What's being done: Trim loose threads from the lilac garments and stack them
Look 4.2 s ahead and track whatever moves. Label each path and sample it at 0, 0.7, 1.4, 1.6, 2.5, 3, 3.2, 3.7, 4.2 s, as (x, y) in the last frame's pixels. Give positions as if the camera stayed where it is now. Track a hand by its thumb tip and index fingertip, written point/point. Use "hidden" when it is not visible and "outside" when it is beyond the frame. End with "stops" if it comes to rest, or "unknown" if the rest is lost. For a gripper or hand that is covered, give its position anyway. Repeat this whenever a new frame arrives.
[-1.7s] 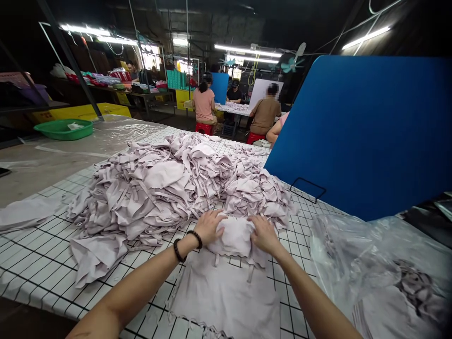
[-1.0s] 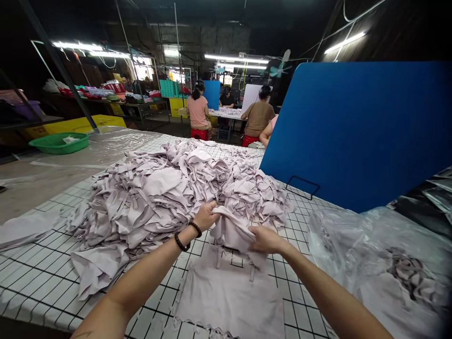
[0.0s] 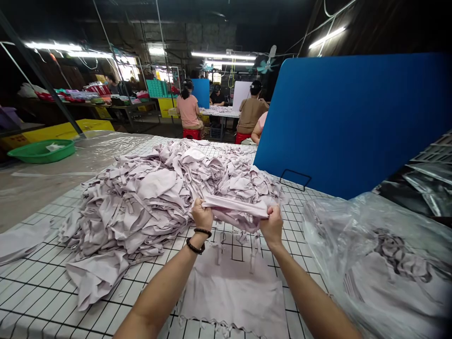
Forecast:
lilac strappy bra top: (237, 212) (234, 246) (232, 259) (231, 260) (231, 253) (224, 259) (227, 261) (238, 213) (251, 204)
left hand: (205, 205)/(209, 205) (224, 238)/(227, 231) (227, 251)/(229, 249) (224, 254)/(222, 251) (217, 240)/(214, 245) (212, 233)/(209, 236) (206, 251)/(198, 243) (200, 212)/(195, 213) (211, 192)/(204, 193)
right hand: (265, 216)/(267, 213) (252, 238)/(249, 234) (254, 262)/(254, 262) (261, 265)/(258, 265) (262, 258)/(257, 257) (262, 276)/(266, 276) (265, 258)/(265, 262) (281, 203)/(278, 205) (288, 191)/(287, 191)

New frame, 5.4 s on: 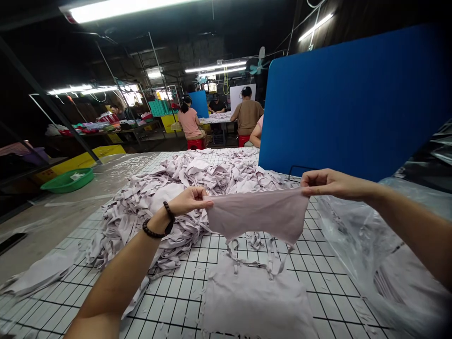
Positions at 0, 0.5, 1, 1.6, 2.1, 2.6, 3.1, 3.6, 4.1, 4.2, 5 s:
lilac strappy bra top: (257, 214) (254, 212) (256, 202) (253, 189) (258, 198) (255, 208) (255, 276) (256, 301) (255, 298) stops
left hand: (212, 204)/(205, 203) (215, 198)/(211, 193) (218, 191)/(218, 184) (221, 177)/(222, 172) (226, 196)/(222, 189) (223, 189)/(221, 187) (215, 272)/(221, 268) (205, 317)/(214, 313) (291, 336)/(299, 330) (292, 331)/(299, 323) (289, 334)/(302, 313)
right hand: (306, 192)/(306, 193) (299, 199)/(292, 189) (296, 189)/(301, 188) (290, 179)/(295, 176) (286, 174)/(292, 180) (286, 202)/(291, 201) (311, 293)/(306, 293) outside (311, 321)/(292, 309) (309, 319)/(290, 307) (302, 287)/(295, 290)

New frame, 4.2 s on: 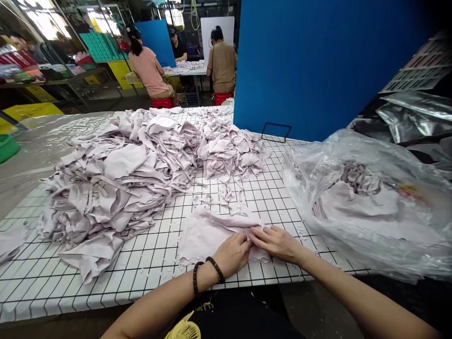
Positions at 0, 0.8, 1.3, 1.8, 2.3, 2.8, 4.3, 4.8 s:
left hand: (250, 251)/(255, 245) (247, 253)/(258, 238) (245, 245)/(254, 232) (241, 234)/(247, 223) (242, 228)/(241, 212) (229, 199)/(229, 195) (232, 184)/(233, 189) (232, 188)/(232, 193)
right hand: (262, 241)/(250, 236) (261, 222)/(255, 225) (248, 211)/(251, 215) (240, 210)/(237, 202) (250, 177)/(249, 173) (243, 175)/(243, 172) (240, 182)/(240, 180) (230, 184)/(231, 185)

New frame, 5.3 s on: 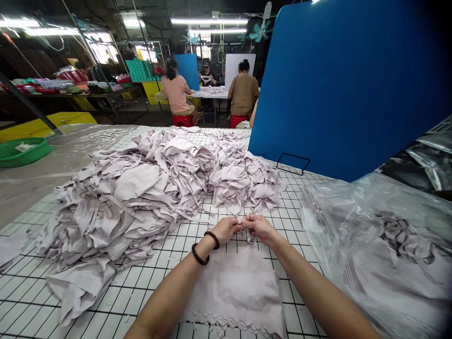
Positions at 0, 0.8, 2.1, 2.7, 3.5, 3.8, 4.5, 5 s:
lilac strappy bra top: (236, 287) (234, 290) (233, 285) (234, 286) (228, 291) stops
left hand: (241, 226)/(240, 233) (240, 212)/(236, 215) (260, 248)/(253, 239) (260, 248)/(254, 244) (255, 243)/(257, 236) (254, 248)/(258, 248) (251, 277)/(247, 265) (253, 272)/(248, 268)
right hand: (241, 221)/(243, 224) (249, 214)/(249, 217) (252, 232)/(255, 236) (281, 214)/(274, 216) (264, 238)/(261, 243) (258, 244)/(260, 253) (255, 261)/(255, 265) (253, 265)/(253, 269)

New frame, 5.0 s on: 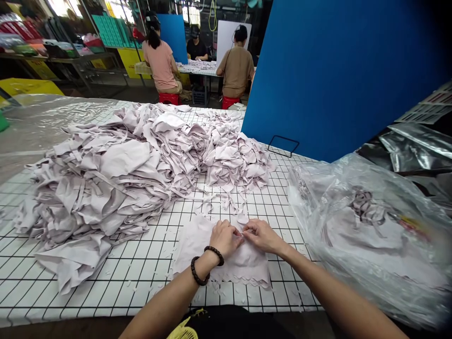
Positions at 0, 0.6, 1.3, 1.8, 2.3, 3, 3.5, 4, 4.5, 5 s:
left hand: (244, 239)/(239, 237) (245, 238)/(239, 237) (241, 239)/(237, 239) (242, 238)/(238, 239) (244, 237)/(240, 237) (244, 239)/(242, 238) (244, 241)/(248, 231) (221, 224)/(222, 216) (216, 223)/(216, 218) (207, 218)/(203, 211)
right hand: (245, 233)/(245, 236) (244, 233)/(244, 235) (245, 239)/(242, 238) (247, 241)/(244, 239) (244, 236)/(245, 237) (255, 229)/(248, 229) (251, 207)/(250, 203) (218, 194)/(217, 195) (229, 176)/(226, 175) (205, 196)/(205, 198)

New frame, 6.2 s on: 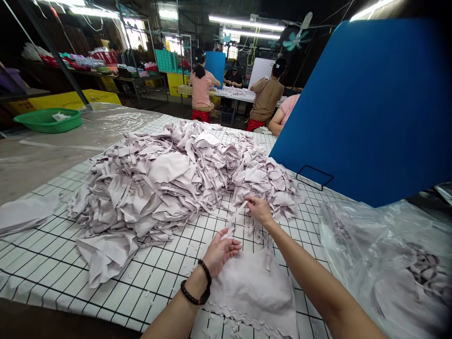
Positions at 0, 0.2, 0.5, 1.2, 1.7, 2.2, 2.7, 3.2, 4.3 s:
left hand: (233, 240)/(227, 230) (233, 240)/(227, 231) (225, 228)/(231, 228) (236, 247)/(236, 256) (233, 265)/(229, 255) (235, 262)/(232, 258) (236, 262)/(232, 258) (236, 262)/(233, 259) (215, 299)/(215, 277)
right hand: (247, 201)/(244, 199) (247, 196)/(243, 194) (237, 212)/(238, 193) (233, 252)/(225, 247) (240, 253)/(237, 254) (242, 257)/(239, 259) (241, 258)/(239, 260) (241, 259)/(238, 261) (266, 323)/(264, 280)

